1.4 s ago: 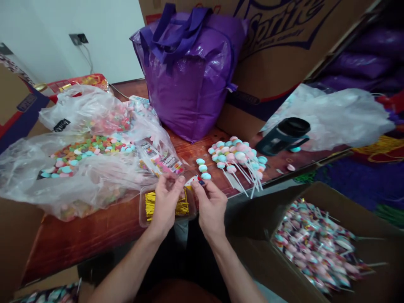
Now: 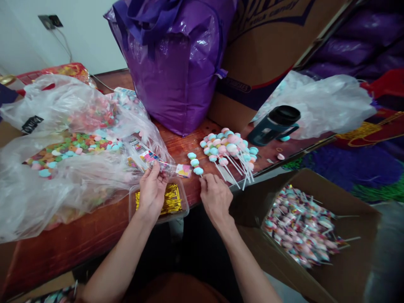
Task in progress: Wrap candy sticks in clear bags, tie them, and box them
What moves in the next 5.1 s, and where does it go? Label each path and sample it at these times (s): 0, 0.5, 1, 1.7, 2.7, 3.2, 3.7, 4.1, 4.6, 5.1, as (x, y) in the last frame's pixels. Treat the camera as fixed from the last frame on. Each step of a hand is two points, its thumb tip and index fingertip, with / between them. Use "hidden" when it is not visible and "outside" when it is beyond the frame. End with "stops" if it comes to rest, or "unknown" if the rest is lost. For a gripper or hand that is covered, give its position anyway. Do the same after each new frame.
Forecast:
blue marshmallow candy stick: (196, 165) (200, 177) (192, 184) (188, 185) (185, 182) (182, 182) (180, 182) (182, 175) (185, 180) (184, 176)
clear printed candy bag: (169, 167) (161, 163) (164, 167) (166, 170) (168, 171) (169, 170) (171, 168) (175, 164) stops
left hand: (160, 159)/(157, 165) (154, 156)/(153, 161) (158, 158)/(156, 161) (159, 159)/(158, 162) (180, 169)/(177, 171) (184, 172)/(181, 175) (179, 167)/(184, 172) (192, 177)/(195, 182) (176, 159)/(177, 163) (183, 166)/(186, 171)
right hand: (204, 177)/(203, 181) (218, 194)/(215, 197) (213, 197)/(210, 201) (210, 198)/(208, 207) (199, 198)/(197, 208) (196, 199)/(192, 206) (191, 196)/(190, 207) (196, 194)/(191, 200) (198, 198)/(197, 207) (195, 192)/(194, 202)

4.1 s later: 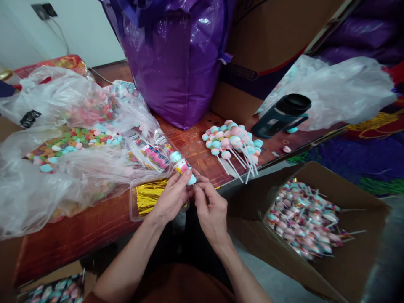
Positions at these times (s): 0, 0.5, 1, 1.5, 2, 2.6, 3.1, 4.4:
blue marshmallow candy stick: (183, 168) (185, 173) (184, 169) (181, 168) (178, 163) (176, 155) (175, 154) (130, 158)
clear printed candy bag: (175, 157) (174, 158) (177, 158) (176, 161) (176, 160) (177, 156) (176, 155) (130, 160)
left hand: (193, 170)/(196, 175) (176, 152)/(177, 156) (184, 159)/(187, 164) (182, 157)/(185, 164) (182, 159)/(188, 165) (191, 167)/(196, 172) (193, 174)/(203, 176) (133, 174)/(132, 179)
right hand: (197, 187)/(192, 194) (199, 191)/(198, 200) (196, 185)/(196, 195) (194, 187)/(189, 193) (193, 183)/(188, 187) (192, 186)/(186, 192) (192, 180)/(186, 180) (166, 189)/(164, 193)

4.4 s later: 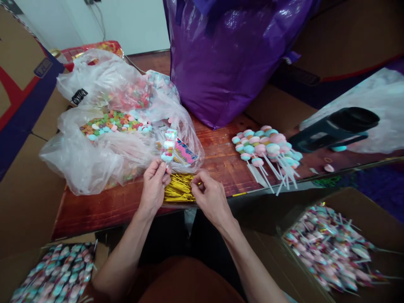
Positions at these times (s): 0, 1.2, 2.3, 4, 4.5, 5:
blue marshmallow candy stick: (169, 146) (208, 158) (226, 159) hidden hidden hidden
clear printed candy bag: (169, 148) (207, 159) (226, 160) hidden hidden hidden
gold twist tie: hidden (198, 176) (221, 179) hidden hidden hidden
clear printed candy bag: hidden hidden hidden (166, 134) (213, 163) (221, 175)
left hand: (171, 163)/(166, 167) (199, 170)/(194, 177) (227, 178)/(213, 181) (169, 135)/(168, 135) (214, 163)/(210, 166) (222, 161)/(212, 168)
right hand: (196, 184)/(194, 187) (200, 180)/(202, 181) (234, 185)/(220, 180) (327, 216)/(318, 218) (218, 172)/(215, 168) (235, 173)/(231, 191)

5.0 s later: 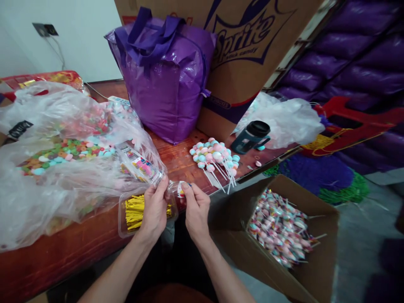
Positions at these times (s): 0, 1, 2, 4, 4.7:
pink and blue candy stick: hidden hidden (189, 184) (158, 178) (110, 181)
clear printed candy bag: (173, 188) (161, 174) (157, 171) (161, 180) (111, 182)
left hand: (169, 176)/(166, 183) (154, 167)/(150, 171) (149, 162)/(148, 167) (169, 183)/(172, 184) (127, 192)/(129, 187)
right hand: (183, 184)/(184, 200) (230, 155)/(228, 159) (217, 202)/(210, 204) (187, 192)/(184, 194) (148, 195)/(147, 206)

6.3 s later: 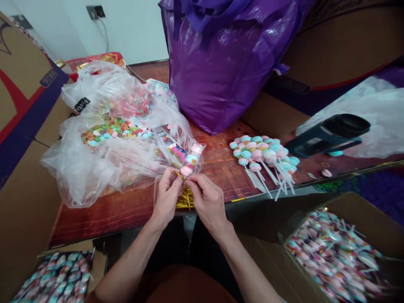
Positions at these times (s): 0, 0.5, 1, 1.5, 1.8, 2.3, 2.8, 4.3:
pink and blue candy stick: (191, 160) (197, 160) (217, 167) (222, 168) (216, 162) (224, 166) (251, 192) hidden
clear printed candy bag: (191, 161) (197, 161) (217, 167) (221, 169) (216, 163) (224, 168) (250, 192) hidden
gold twist tie: (181, 175) (187, 176) (209, 191) (212, 187) (211, 181) (218, 192) hidden hidden
left hand: (186, 175)/(180, 178) (192, 175)/(186, 179) (214, 187)/(204, 190) (217, 186)/(210, 188) (214, 184)/(205, 183) (211, 169)/(222, 178) (247, 192)/(241, 200) (179, 147)/(177, 149)
right hand: (191, 181)/(185, 184) (196, 183)/(191, 183) (212, 187)/(212, 192) (217, 188)/(214, 193) (219, 189)/(209, 184) (226, 187)/(223, 194) (257, 201)/(244, 199) (236, 207)/(230, 208)

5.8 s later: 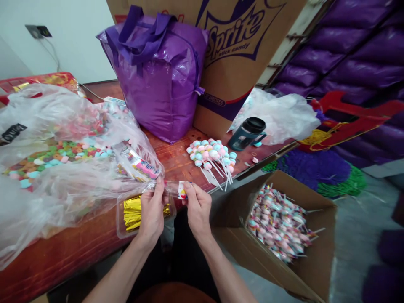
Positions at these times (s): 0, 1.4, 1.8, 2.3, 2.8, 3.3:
mostly pink candy stick: hidden (184, 179) (172, 187) (161, 180) (152, 173) (132, 177)
clear printed candy bag: (172, 188) (156, 172) (157, 179) (162, 182) (153, 175) (132, 178)
left hand: (164, 178)/(163, 188) (140, 166)/(141, 170) (152, 170)/(153, 174) (165, 176)/(166, 181) (166, 182)/(169, 185) (141, 192)/(145, 189)
right hand: (187, 182)/(187, 200) (210, 199)/(204, 198) (199, 202)/(195, 205) (181, 201)/(176, 207) (172, 195)/(179, 194) (147, 196)/(148, 208)

